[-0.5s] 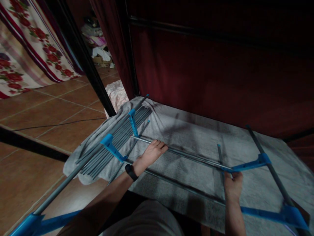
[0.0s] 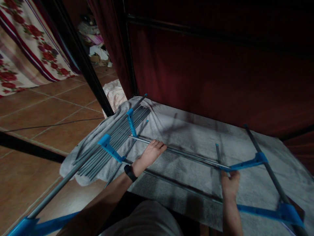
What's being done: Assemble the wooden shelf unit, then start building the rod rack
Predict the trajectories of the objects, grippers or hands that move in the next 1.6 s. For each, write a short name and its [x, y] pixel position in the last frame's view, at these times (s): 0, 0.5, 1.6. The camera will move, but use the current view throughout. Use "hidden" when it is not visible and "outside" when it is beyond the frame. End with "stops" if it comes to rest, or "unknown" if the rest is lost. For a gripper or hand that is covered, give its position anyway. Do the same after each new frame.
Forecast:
long gray metal rod: [178, 151] [176, 152] [168, 148]

